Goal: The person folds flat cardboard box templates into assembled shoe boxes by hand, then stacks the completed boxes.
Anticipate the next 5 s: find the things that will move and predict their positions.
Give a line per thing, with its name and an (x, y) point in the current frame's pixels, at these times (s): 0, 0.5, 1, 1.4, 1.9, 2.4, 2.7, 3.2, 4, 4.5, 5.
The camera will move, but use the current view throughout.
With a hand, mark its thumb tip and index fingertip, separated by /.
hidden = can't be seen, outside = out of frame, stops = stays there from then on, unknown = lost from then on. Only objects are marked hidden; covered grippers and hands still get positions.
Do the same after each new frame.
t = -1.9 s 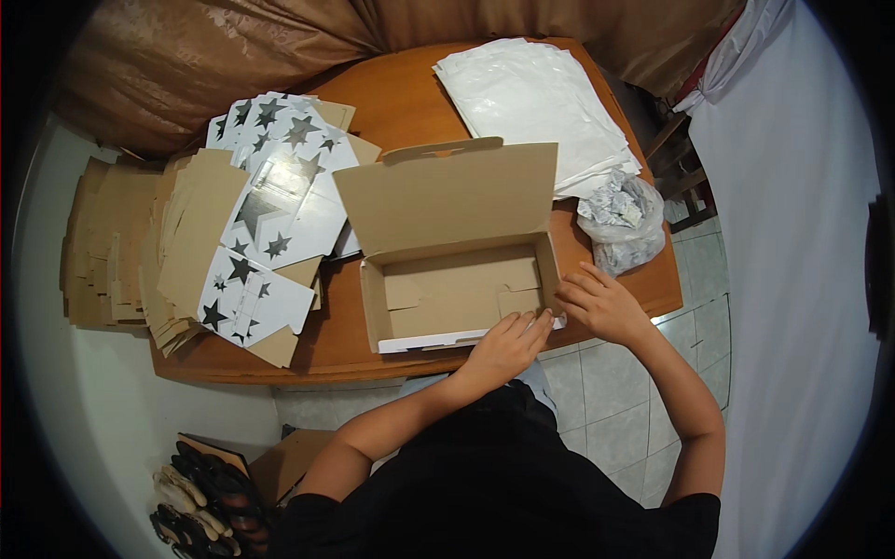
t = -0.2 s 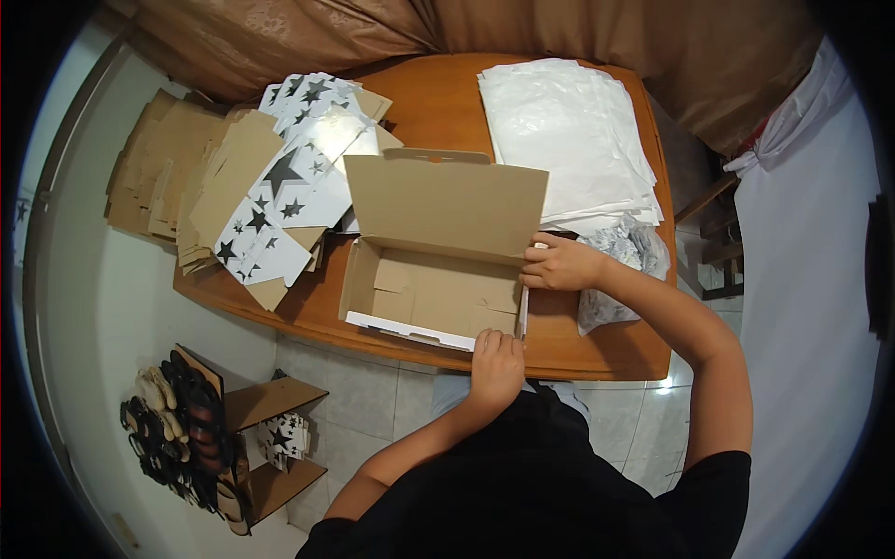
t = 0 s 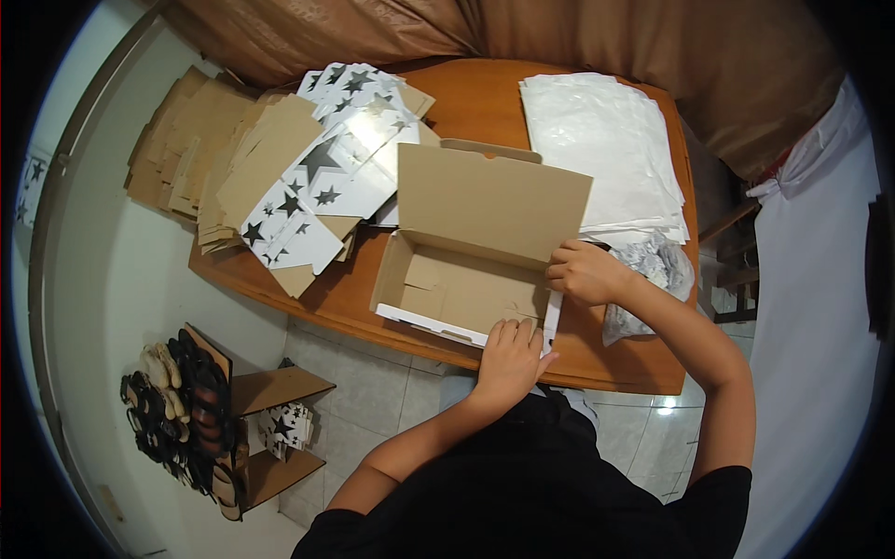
star-patterned cardboard shoe box: (475, 273) (478, 270) (486, 274) (494, 279) (495, 280) (489, 266) stops
white tissue paper sheet: (601, 151) (601, 151) (601, 151) (601, 151) (601, 151) (601, 151) (601, 151) (609, 153) (631, 57) (501, 94) (489, 202)
left hand: (545, 346)/(534, 339) (373, 285)/(375, 268) (409, 311)/(413, 304) (424, 316)/(412, 326) (415, 308)/(404, 319) (565, 285)/(561, 259) (621, 240)/(627, 226) (632, 220)/(623, 191) (594, 67)/(597, 62) (410, 146)/(406, 133) (377, 258)/(379, 262)
right hand: (564, 291)/(563, 288) (401, 245)/(399, 242) (428, 262)/(431, 263) (427, 255)/(433, 256) (421, 258)/(416, 250) (570, 265)/(562, 244) (631, 225)/(626, 209) (656, 203)/(660, 199) (758, 149)/(792, 140) (621, 151)/(614, 140) (603, 136)/(558, 158)

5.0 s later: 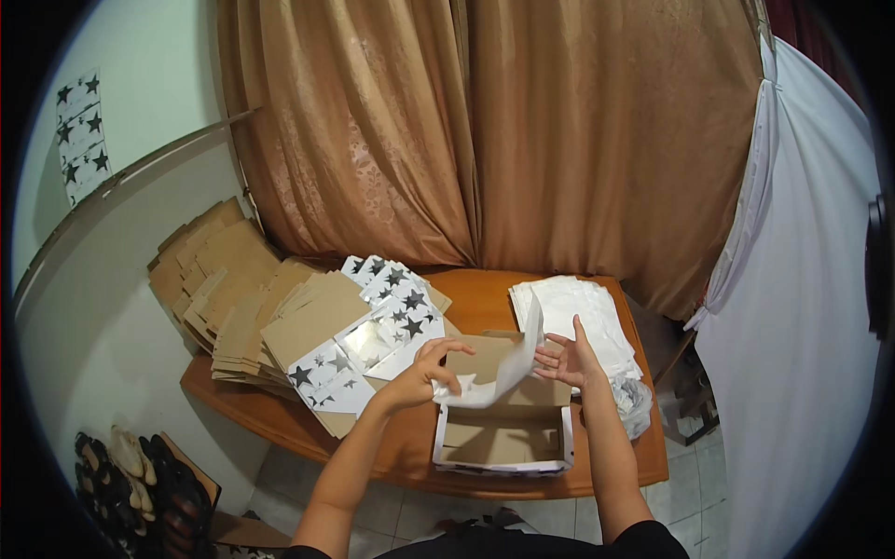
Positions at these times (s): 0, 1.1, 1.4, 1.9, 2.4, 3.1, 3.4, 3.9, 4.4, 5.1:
white tissue paper sheet: (509, 366) (512, 413) (508, 433) (508, 426) (504, 441) (494, 450) (496, 449) (497, 450) (507, 424) (507, 424)
left hand: (450, 395)/(456, 395) (424, 382)/(435, 383) (425, 371)/(432, 368) (500, 451)/(512, 420) (492, 470)/(493, 436) (459, 471)/(467, 436) (451, 455)/(460, 434) (444, 453)/(450, 432) (561, 420)/(565, 410) (565, 428)/(568, 423)
right hand: (576, 316)/(545, 337) (587, 418)/(585, 418) (580, 430)/(581, 430) (578, 414)/(596, 392) (504, 460)/(494, 431) (526, 480)/(509, 442) (538, 480)/(515, 443) (532, 477)/(523, 442) (580, 419)/(577, 413) (621, 408)/(624, 403)

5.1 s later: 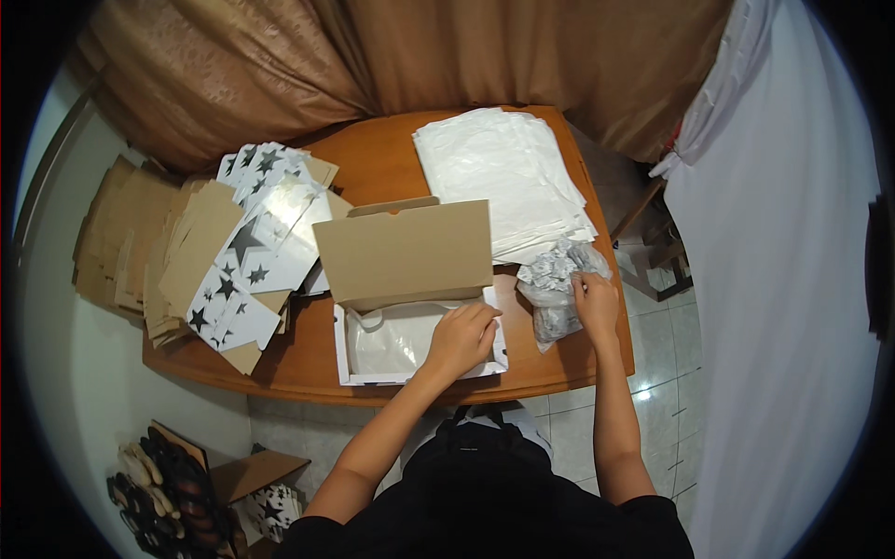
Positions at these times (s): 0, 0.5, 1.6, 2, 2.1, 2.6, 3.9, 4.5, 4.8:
small silica gel packet: (578, 281) (391, 341) (384, 327) (384, 327) (384, 327) (384, 327) (384, 327) (384, 327) hidden
left hand: (491, 324)/(495, 317) (337, 358)/(338, 348) (366, 368)/(355, 386) (361, 346)/(345, 341) (361, 343)/(343, 320) (367, 347)/(355, 323) unknown
right hand: (571, 285)/(575, 278) (398, 339)/(398, 331) (342, 305)/(337, 296) (447, 226)/(427, 196) (429, 282)/(410, 257) (381, 357)/(383, 364) (417, 340)/(444, 365) (421, 380)/(429, 365) (423, 377)/(415, 354)

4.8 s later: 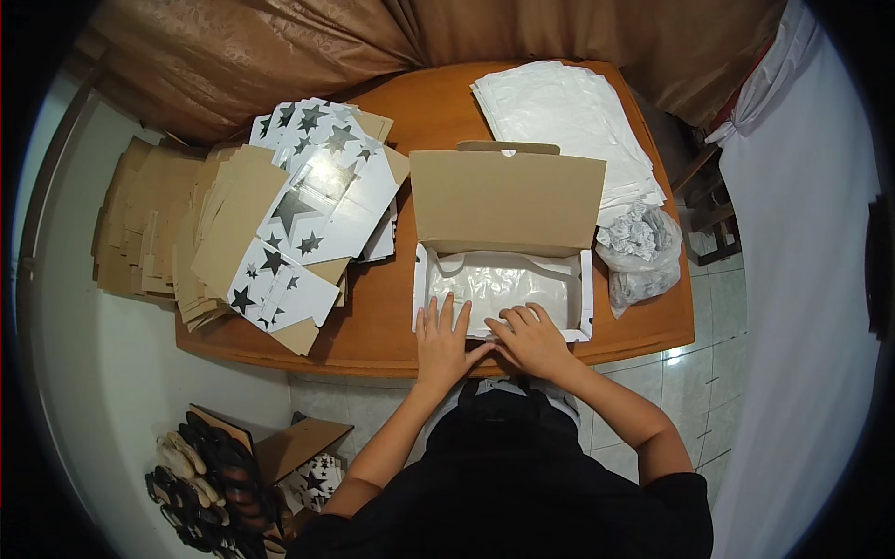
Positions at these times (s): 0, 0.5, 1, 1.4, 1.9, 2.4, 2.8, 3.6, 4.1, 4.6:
star-patterned cardboard shoe box: (503, 264) (499, 252) (493, 274) (479, 278) stops
left hand: (491, 347)/(468, 304) (494, 332)/(467, 301) (446, 293)/(456, 258) (440, 300)/(453, 276) (443, 326)/(450, 304) (441, 331)/(447, 319) (448, 332)/(451, 319) (468, 336)/(470, 328) stops
right hand: (500, 347)/(492, 323) (527, 159)/(521, 139) (532, 308)/(529, 294) (512, 320)/(506, 287) (512, 323)/(508, 297) (525, 324)/(520, 314) (519, 327)/(519, 318) (497, 340)/(493, 337) (500, 335)/(493, 329) (498, 334)/(494, 328)

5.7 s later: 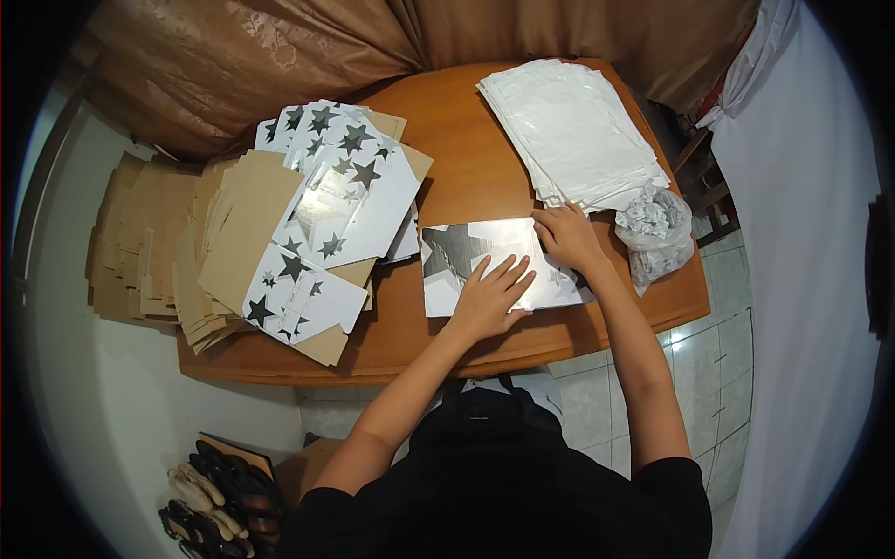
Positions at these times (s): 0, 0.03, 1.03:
left hand: (526, 316)/(533, 275) (525, 318)/(533, 276) (477, 340)/(463, 278)
right hand: (540, 227)/(537, 219) (541, 229)/(539, 220) (564, 298)/(566, 265)

